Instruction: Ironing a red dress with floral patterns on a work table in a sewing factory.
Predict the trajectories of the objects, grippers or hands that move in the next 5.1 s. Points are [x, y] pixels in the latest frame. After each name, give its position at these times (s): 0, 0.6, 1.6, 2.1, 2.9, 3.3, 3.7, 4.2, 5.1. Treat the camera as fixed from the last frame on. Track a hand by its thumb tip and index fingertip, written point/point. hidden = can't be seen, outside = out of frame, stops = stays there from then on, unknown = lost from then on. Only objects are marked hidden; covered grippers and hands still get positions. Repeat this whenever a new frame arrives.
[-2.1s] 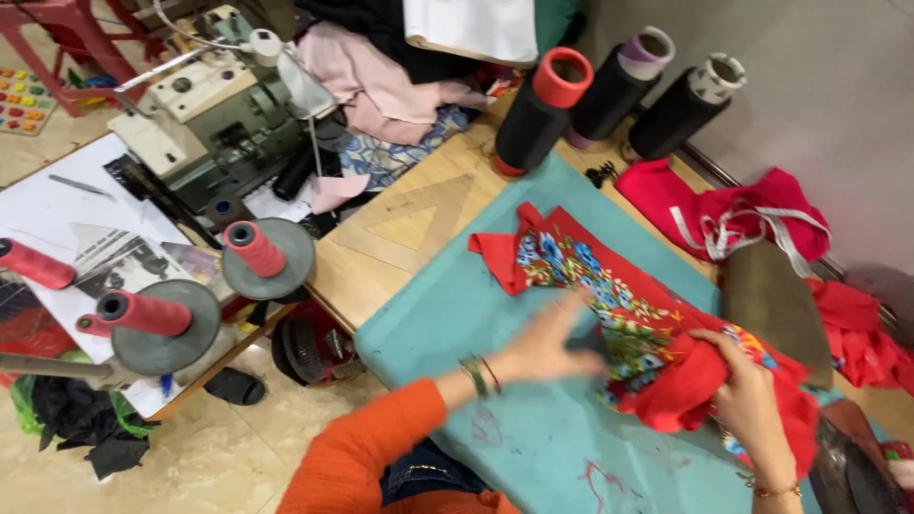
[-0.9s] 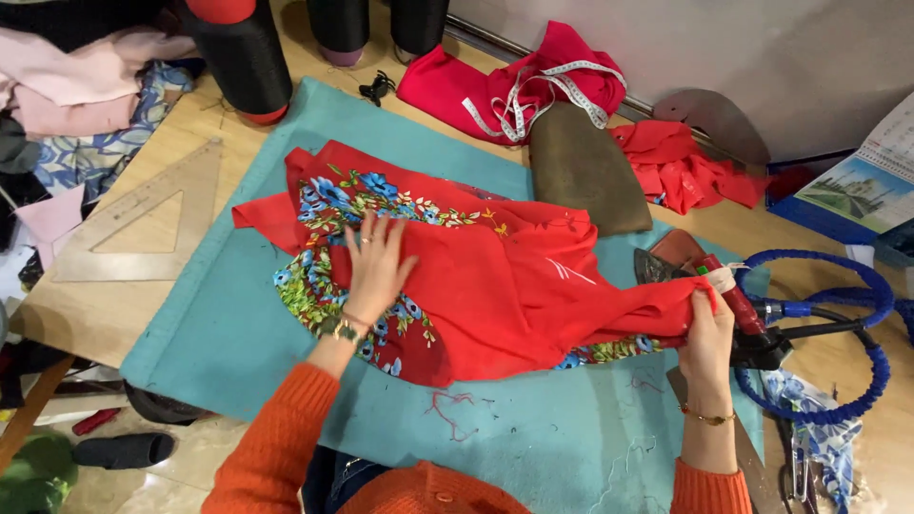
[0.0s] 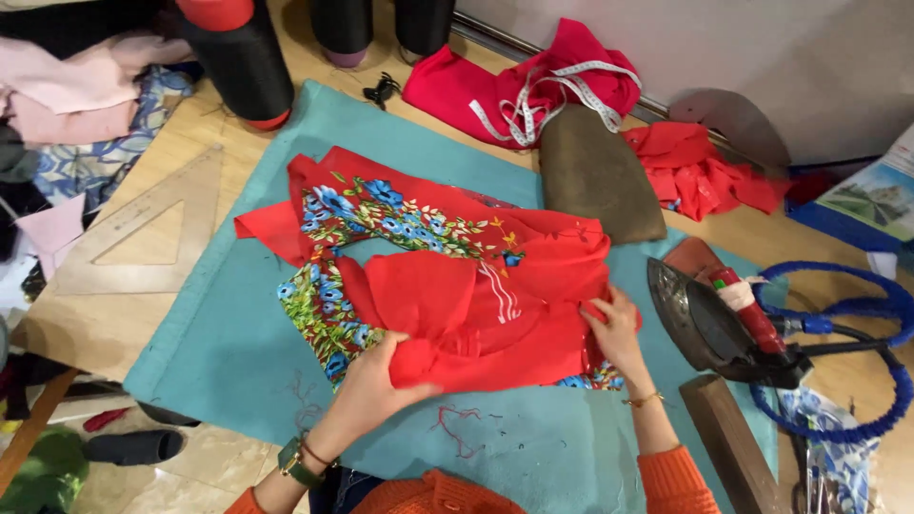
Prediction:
red floral dress: [443, 286] [331, 179] [383, 244] [388, 242] [397, 262] [394, 273] [426, 255] [422, 265] [411, 295]
olive-brown pressing cushion: [597, 178] [597, 178] [595, 174] [636, 234] [536, 376] [537, 331] [553, 379] [566, 364] [591, 338]
left hand: [440, 390]/[412, 339] [101, 189]/[96, 157] [464, 395]/[455, 370] [442, 378]/[453, 375] [495, 422]/[491, 423] [493, 439]/[498, 435] [460, 442]/[454, 409] outside/[499, 513] [289, 310]/[281, 289]
right hand: [581, 305]/[582, 303] [504, 57]/[502, 62] [623, 200]/[610, 208] [683, 248]/[685, 237] [550, 395]/[535, 385] [533, 379]/[516, 363] [549, 386]/[529, 359] [537, 354]/[521, 333] [562, 341]/[547, 337]

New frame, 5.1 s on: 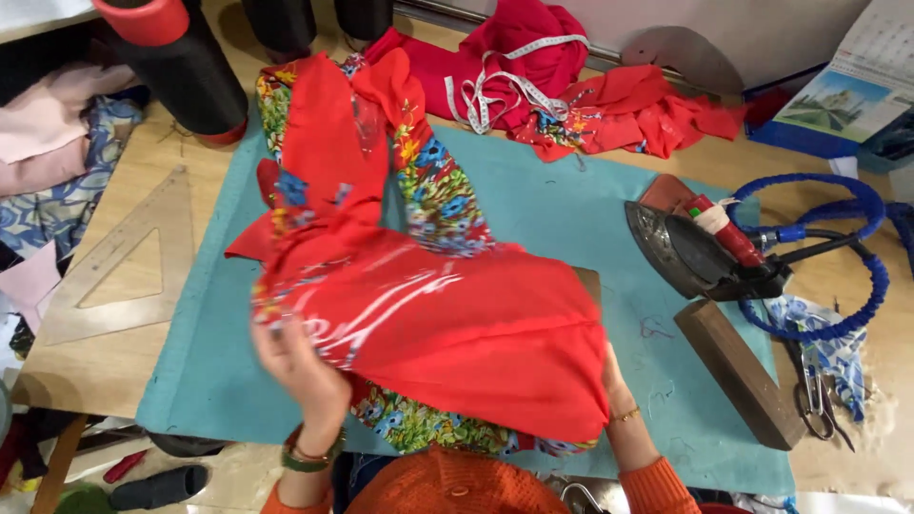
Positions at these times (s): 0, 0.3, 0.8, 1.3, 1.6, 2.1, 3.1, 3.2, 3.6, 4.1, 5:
red floral dress: [407, 278] [403, 273] [392, 265] [392, 263] [392, 268] [398, 270] [393, 265] [384, 260] stops
olive-brown pressing cushion: [587, 286] [547, 270] [538, 255] hidden hidden hidden hidden hidden hidden hidden hidden
steam iron with red handle and blue hose: [700, 250] [700, 250] [700, 250] [700, 250] [700, 250] [700, 250] [700, 250] [700, 250] [700, 250] [700, 250] [601, 315]
left hand: [293, 309]/[280, 292] [313, 308]/[291, 309] [384, 325]/[376, 330] [438, 329]/[441, 316] [439, 366]/[411, 318] [345, 365]/[343, 357] [439, 356]/[414, 310] [433, 352]/[404, 309] [488, 355]/[467, 306] [534, 358]/[525, 307] [379, 355]/[362, 331]
right hand: [560, 293]/[546, 295] [559, 280]/[556, 291] [527, 277]/[538, 284] [538, 292]/[525, 272] [530, 283]/[515, 258] [519, 239]/[519, 228] [519, 314]/[517, 280] [525, 314]/[522, 280] [650, 311]/[680, 279] [753, 291]/[788, 269] [610, 308]/[608, 275]

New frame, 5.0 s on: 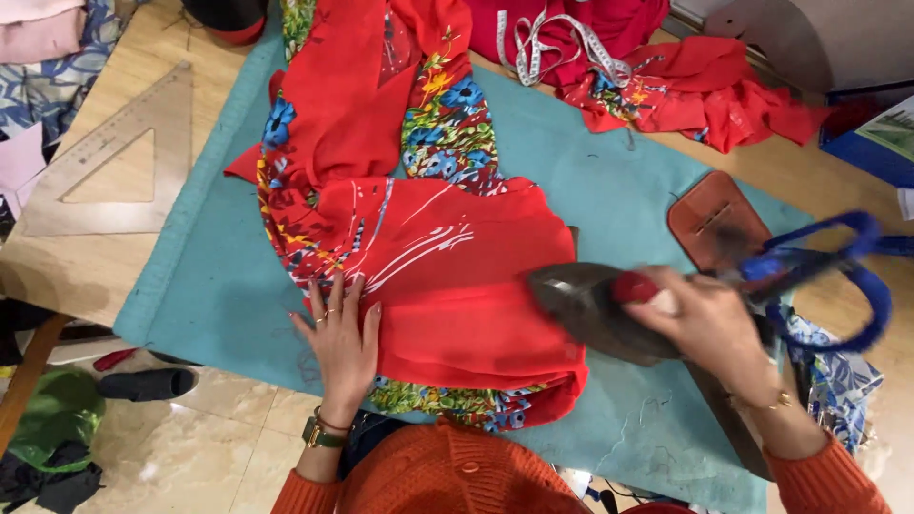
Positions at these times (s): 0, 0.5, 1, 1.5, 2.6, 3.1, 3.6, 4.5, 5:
steam iron with red handle and blue hose: [621, 311] [498, 294] [532, 316] [487, 289] [479, 312] [514, 321] [572, 387] [508, 238] [500, 258]
left hand: [375, 308]/[361, 278] [349, 297]/[345, 304] [350, 296]/[344, 301] [347, 294]/[342, 299] [340, 298]/[338, 302] [342, 297]/[339, 301] [327, 299]/[333, 297] [431, 327]/[402, 283] [407, 317]/[387, 280]
right hand: [634, 306]/[640, 271] [477, 305]/[492, 270] [523, 345]/[534, 305] [464, 310]/[483, 267] [452, 335]/[480, 297] [488, 341]/[513, 300] [572, 396]/[590, 353] [487, 240]/[507, 204] [467, 227]/[506, 216]

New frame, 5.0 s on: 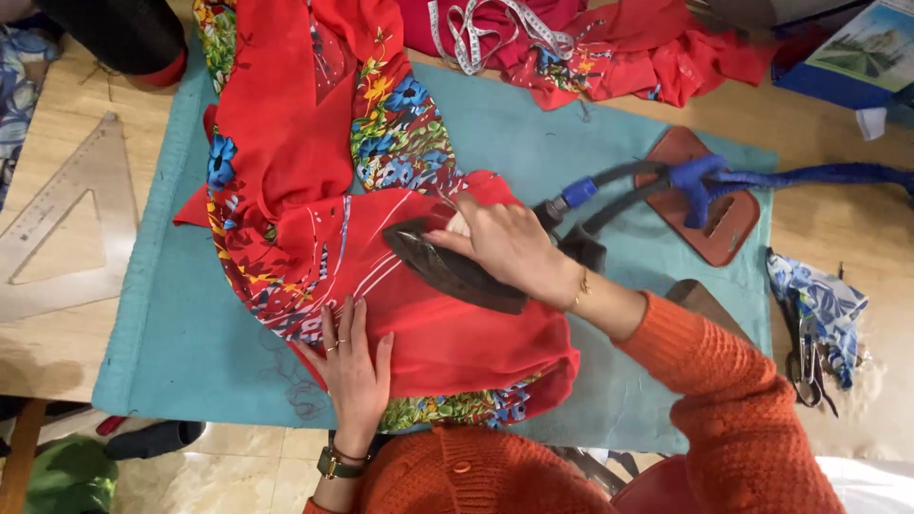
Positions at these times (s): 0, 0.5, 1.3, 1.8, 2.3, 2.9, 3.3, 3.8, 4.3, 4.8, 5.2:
red floral dress: [350, 221] [350, 221] [350, 221] [350, 221] [350, 221] [350, 221] [350, 221] [386, 229] [395, 233] [399, 229] [432, 235]
steam iron with red handle and blue hose: [471, 260] [542, 305] [505, 303] [496, 343] [691, 302] [700, 193] stops
left hand: [390, 335]/[364, 302] [393, 339]/[363, 301] [379, 329]/[362, 295] [373, 328]/[359, 297] [466, 359]/[449, 310] [466, 361]/[455, 314] [484, 379]/[491, 357] [423, 374]/[424, 359] [489, 395]/[486, 366] [570, 283]/[552, 255] [710, 343]/[712, 355]
right hand: [431, 237]/[469, 217] [528, 274]/[566, 272] [475, 295]/[515, 271] [468, 366]/[488, 325] [694, 256]/[716, 252] [716, 127]/[729, 155] [572, 222]/[569, 220] [638, 239]/[646, 251] [557, 279]/[549, 283] [556, 303]/[546, 306] [604, 342]/[591, 343]

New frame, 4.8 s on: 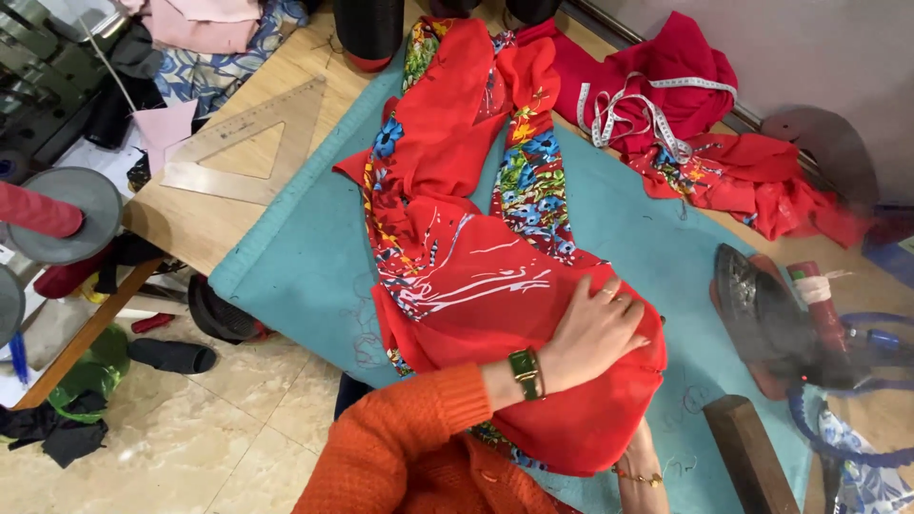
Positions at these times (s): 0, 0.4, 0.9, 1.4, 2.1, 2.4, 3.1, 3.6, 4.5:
red floral dress: [486, 250] [515, 265] [531, 258] [515, 264] [492, 265] stops
left hand: [644, 340]/[635, 310] [762, 447]/[762, 460] [529, 174]/[504, 168] [421, 234]/[423, 243] [441, 257]/[430, 231] [448, 245]/[444, 221] [483, 239]/[475, 243] [504, 241]/[505, 226] [487, 337]/[472, 285]
right hand: [604, 369]/[593, 369] [642, 421]/[628, 418] [657, 474]/[642, 465] [623, 481]/[609, 471] outside/[653, 500] [723, 473]/[705, 479] [662, 288]/[659, 295] [603, 351]/[608, 319] [581, 374]/[598, 340]

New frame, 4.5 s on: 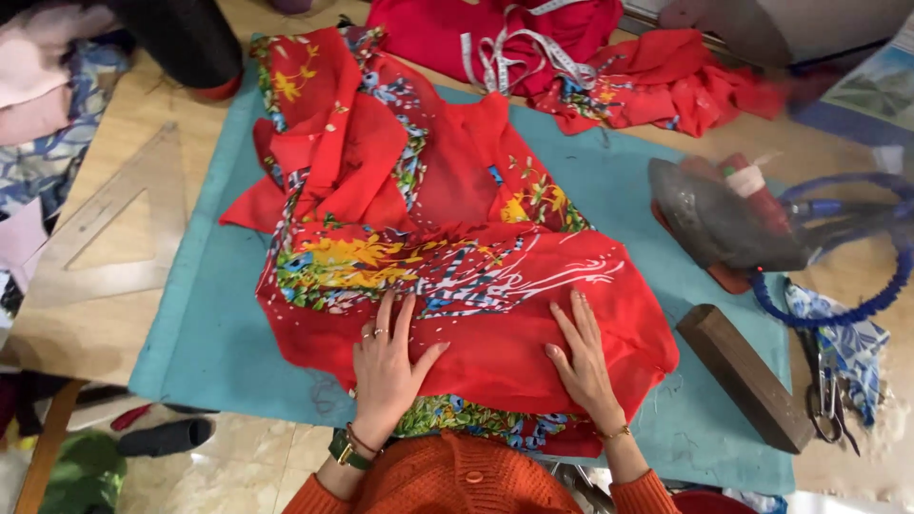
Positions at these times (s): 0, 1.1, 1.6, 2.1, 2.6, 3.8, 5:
steam iron with red handle and blue hose: [721, 217] [721, 217] [721, 217] [721, 217] [722, 214] [464, 295] [493, 269]
left hand: [442, 343]/[409, 296] [330, 292]/[304, 278] [303, 277]/[293, 272] [457, 336]/[448, 291] [535, 402]/[548, 356] [466, 406]/[467, 385] [449, 410]/[446, 365]
right hand: [548, 343]/[554, 304] [544, 342]/[551, 301] [536, 342]/[541, 302] [604, 329]/[605, 289] [728, 181]/[749, 158] [433, 284]/[468, 262] [467, 241]/[508, 223]

